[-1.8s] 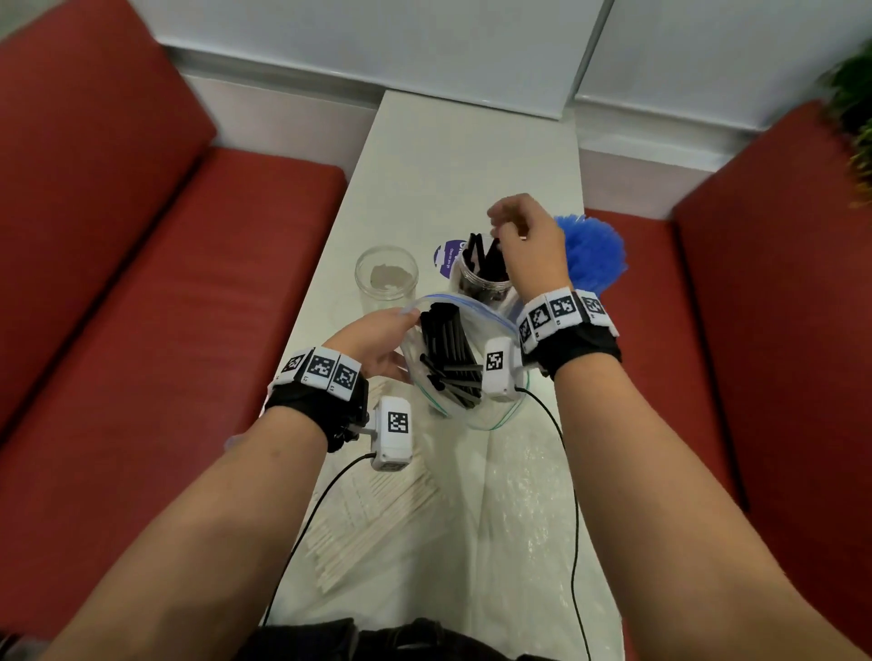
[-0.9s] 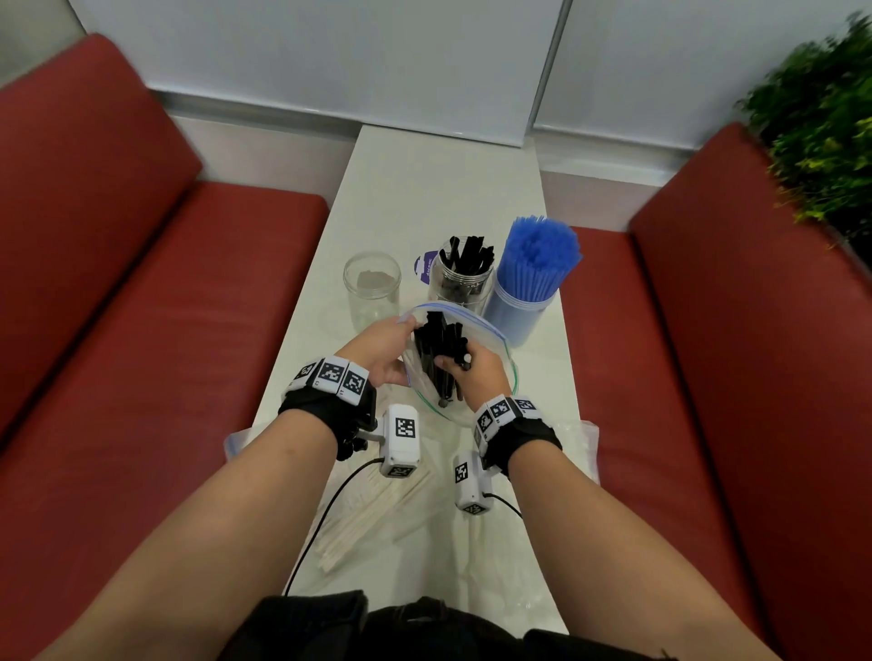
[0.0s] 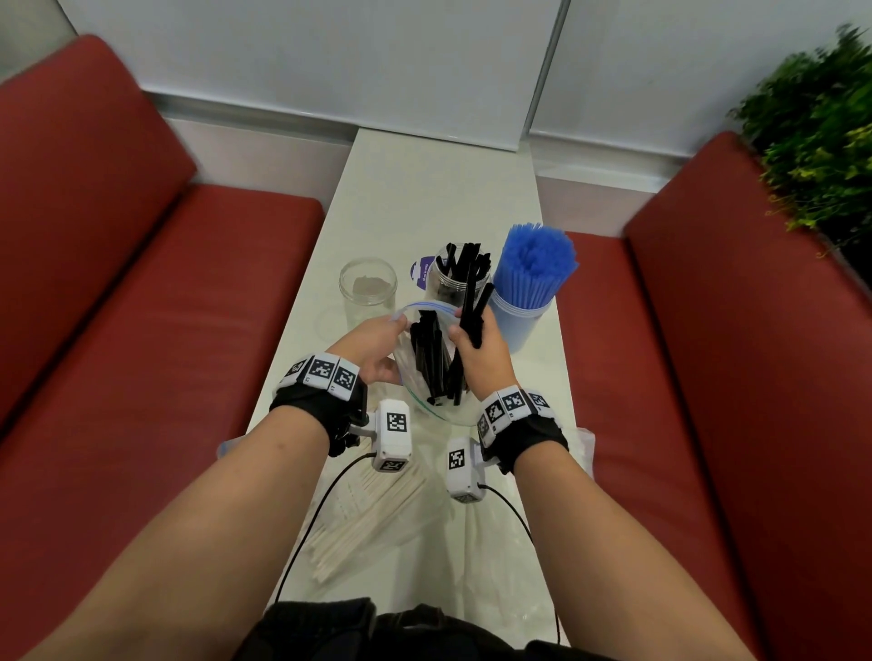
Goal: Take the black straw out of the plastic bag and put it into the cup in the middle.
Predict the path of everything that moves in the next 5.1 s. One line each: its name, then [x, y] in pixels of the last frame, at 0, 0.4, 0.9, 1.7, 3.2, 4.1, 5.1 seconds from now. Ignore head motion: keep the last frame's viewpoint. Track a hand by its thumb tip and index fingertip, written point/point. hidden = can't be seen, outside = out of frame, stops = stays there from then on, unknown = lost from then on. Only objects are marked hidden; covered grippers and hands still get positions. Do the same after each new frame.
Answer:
bunch of black straws: [469, 331] [489, 236] [483, 215] [451, 267] hidden hidden hidden
bunch of black straws: hidden hidden hidden hidden [458, 346] [484, 216] [447, 263]
right hand: [453, 328]/[458, 314] [467, 226]/[476, 218] [470, 211]/[478, 199] [434, 263]/[452, 245] [443, 343]/[447, 336] [469, 208]/[476, 202] [432, 255]/[445, 222]

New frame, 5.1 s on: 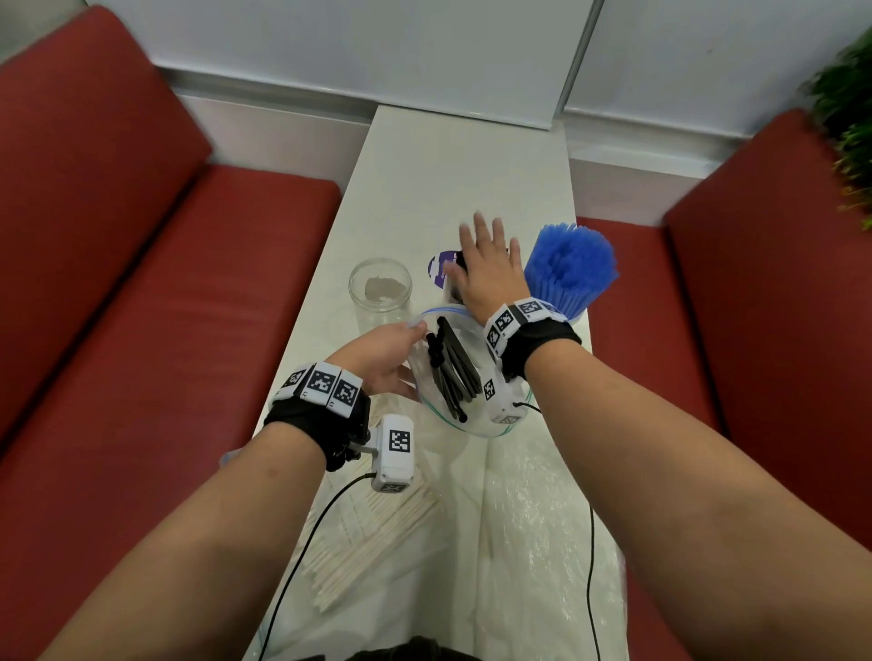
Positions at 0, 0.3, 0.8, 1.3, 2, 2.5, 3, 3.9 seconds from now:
bunch of black straws: hidden hidden [447, 378] [457, 384] [472, 382] [479, 364] [485, 360] [538, 206]
right hand: [450, 261]/[466, 222] [489, 241]/[469, 221] [441, 425]/[453, 363] [449, 405]/[445, 380] [457, 386]/[464, 370] [459, 364]/[469, 344] [466, 343]/[471, 343] [538, 184]/[544, 183]

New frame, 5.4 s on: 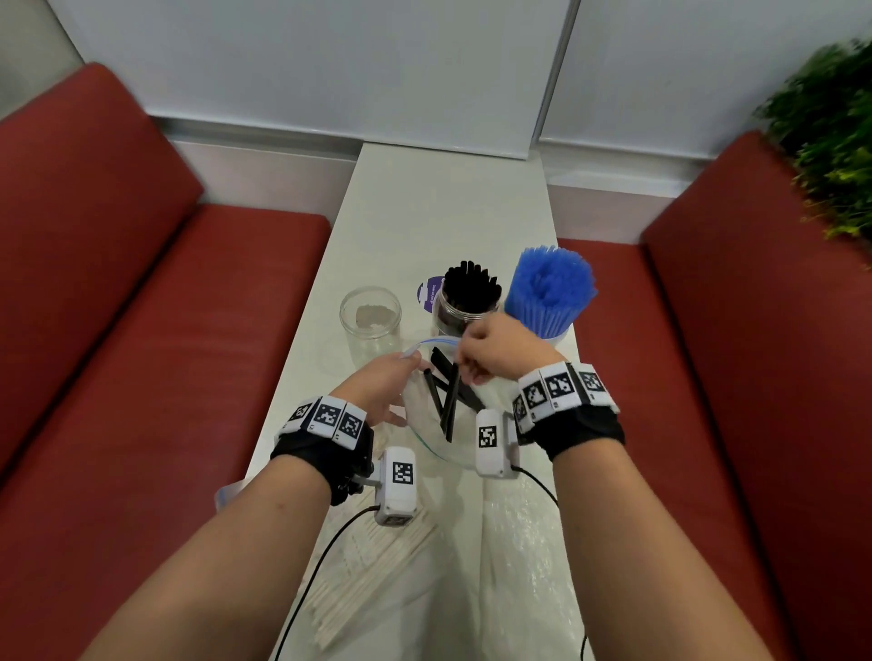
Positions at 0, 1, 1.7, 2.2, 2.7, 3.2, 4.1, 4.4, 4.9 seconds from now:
clear zip bag for black straws: [452, 403] [457, 396] [469, 402] [470, 399] [470, 396] [473, 398] [471, 402] stops
bunch of black straws: [451, 390] [468, 391] [519, 214] [498, 223] [499, 221] [494, 216] [488, 245] [490, 241] [489, 250]
single black straw: hidden [441, 403] [455, 407] [458, 405] [460, 402] [461, 404] stops
right hand: [465, 345]/[457, 361] [455, 382]/[458, 382] [520, 185]/[520, 190] [491, 199]/[498, 198] [486, 215]/[494, 213] [476, 213]/[484, 206] [460, 260]/[470, 253] [474, 215]/[474, 210] [498, 202]/[510, 197]

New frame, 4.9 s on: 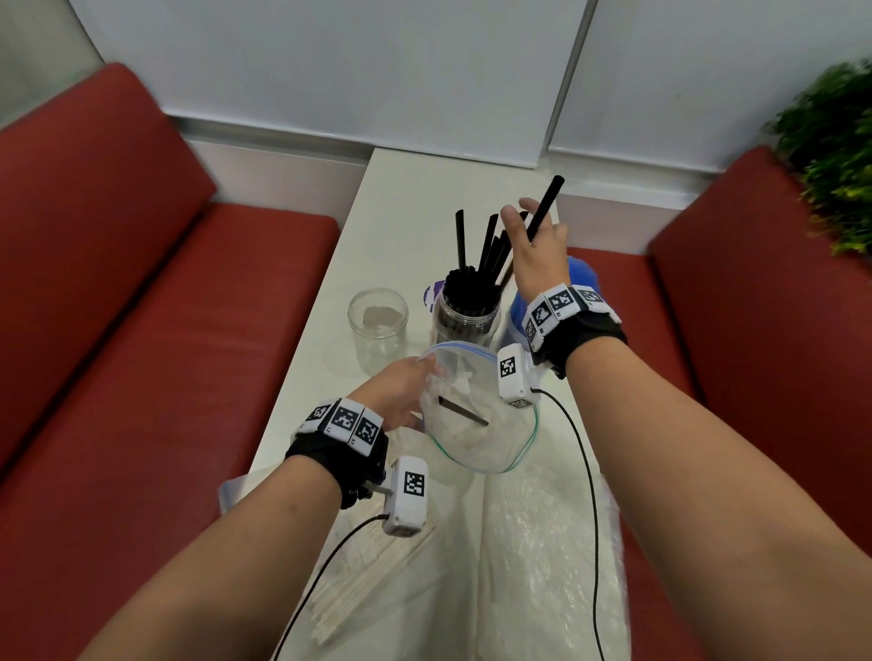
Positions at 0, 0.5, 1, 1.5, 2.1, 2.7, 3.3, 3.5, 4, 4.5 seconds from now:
clear zip bag for black straws: [478, 409] [477, 411] [472, 408] [466, 401] [465, 404] [463, 389] [469, 405] [469, 405] [460, 403] [453, 407]
bunch of black straws: [497, 255] [487, 264] [471, 264] [453, 291] hidden hidden hidden hidden hidden hidden
single black straw: [462, 410] [460, 414] [458, 409] [456, 405] [453, 408] [444, 402] [507, 255] [507, 251] [484, 291] hidden
left hand: [433, 356]/[448, 377] [433, 359]/[446, 378] [427, 356]/[442, 377] [420, 352]/[436, 374] [420, 353]/[435, 376] [413, 349]/[429, 367] [419, 362]/[435, 382] stops
right hand: [507, 208]/[519, 204] [475, 267]/[502, 261] [474, 251]/[489, 219] [440, 227]/[454, 179] [448, 295]/[476, 263] [440, 413]/[441, 408] [521, 219]/[514, 227] [522, 216]/[516, 223] [477, 298]/[482, 279] [455, 319]/[474, 282]

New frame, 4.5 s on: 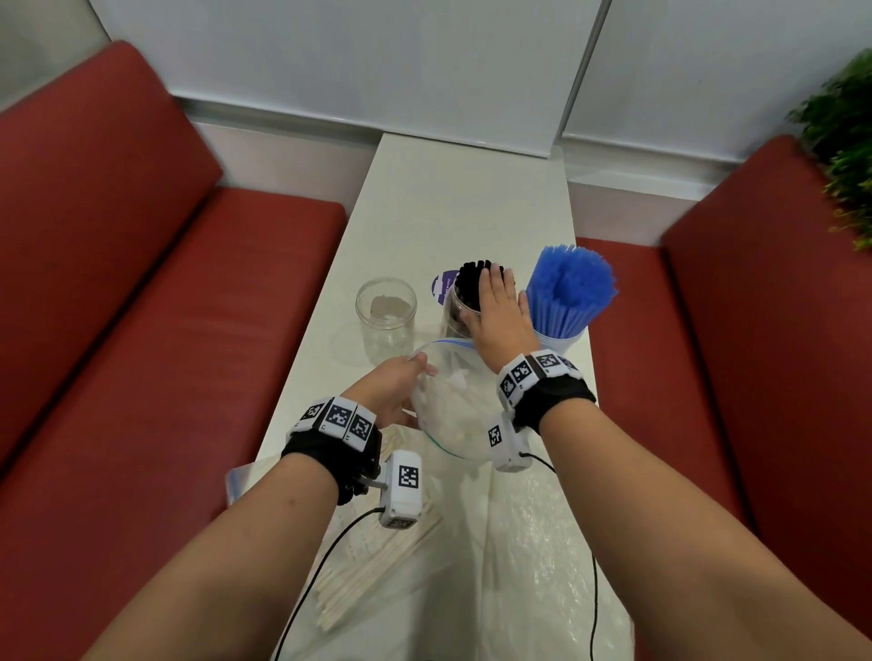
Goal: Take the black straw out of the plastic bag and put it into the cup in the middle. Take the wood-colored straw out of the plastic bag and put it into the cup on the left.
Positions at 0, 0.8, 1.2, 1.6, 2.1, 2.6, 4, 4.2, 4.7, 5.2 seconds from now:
clear zip bag for black straws: [462, 401] [458, 400] [488, 400] [460, 389] [467, 405] [522, 472] [580, 492] [596, 508] [588, 568] [577, 583]
left hand: [425, 356]/[440, 375] [413, 368]/[411, 356] [466, 463]/[467, 367] [451, 336]/[466, 341] [444, 358]/[466, 381] [511, 394]/[517, 403] [560, 363]/[527, 330] [570, 429]/[564, 425] [570, 491]/[534, 440] [526, 522]/[535, 508]
right hand: [465, 311]/[485, 273] [540, 374]/[530, 378] [537, 337]/[527, 349] [440, 418]/[461, 363] [476, 394]/[472, 362] [538, 421]/[519, 402] [551, 442]/[545, 429] [575, 448]/[564, 434] [590, 540]/[626, 502] [523, 572]/[560, 503]

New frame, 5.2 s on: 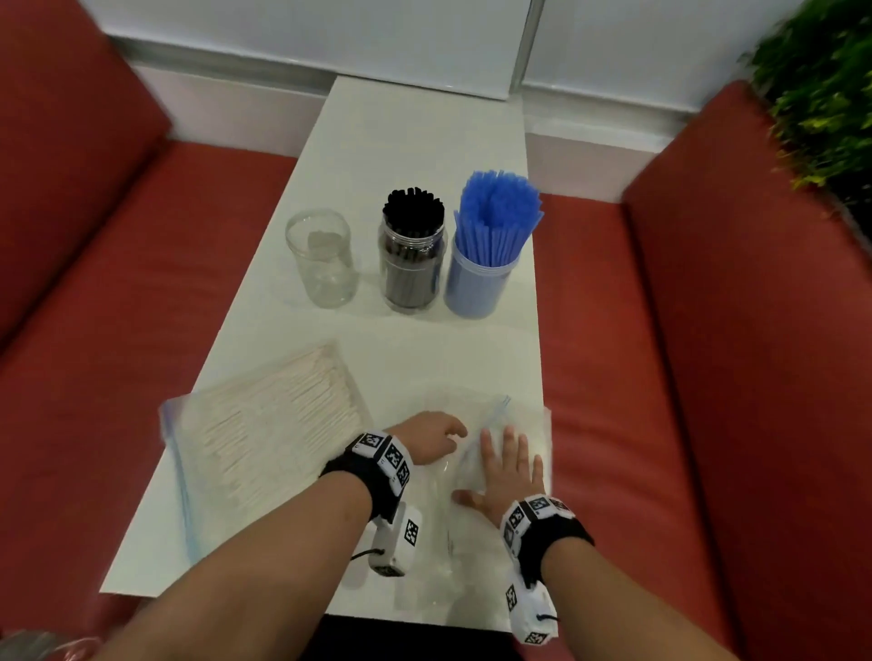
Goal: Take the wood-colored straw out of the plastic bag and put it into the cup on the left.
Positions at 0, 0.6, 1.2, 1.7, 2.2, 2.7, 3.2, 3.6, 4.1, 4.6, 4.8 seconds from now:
clear zip bag for black straws: [486, 484] [426, 510] stops
zip bag of wood-colored straws: [268, 436] [231, 441] [193, 413] [91, 345] [97, 331] [113, 334] [200, 337] [215, 337] [240, 333] [253, 346] [204, 380]
left hand: [450, 440]/[463, 429] [185, 417]/[201, 402] [229, 396]/[228, 414] [300, 268]/[293, 284] [322, 258]/[321, 266] [315, 279]/[318, 283] [333, 281]/[339, 289] [345, 275]/[348, 286] [313, 277]/[328, 275] [298, 274]/[300, 280] [337, 286]/[346, 298]
right hand: [451, 490]/[492, 428] [356, 392]/[366, 391] [241, 424]/[246, 426] [280, 293]/[307, 293] [316, 295]/[313, 290] [329, 293]/[326, 296] [347, 296]/[340, 292] [352, 272]/[350, 289] [402, 300]/[393, 298] [425, 316]/[439, 299] [338, 316]/[359, 277]

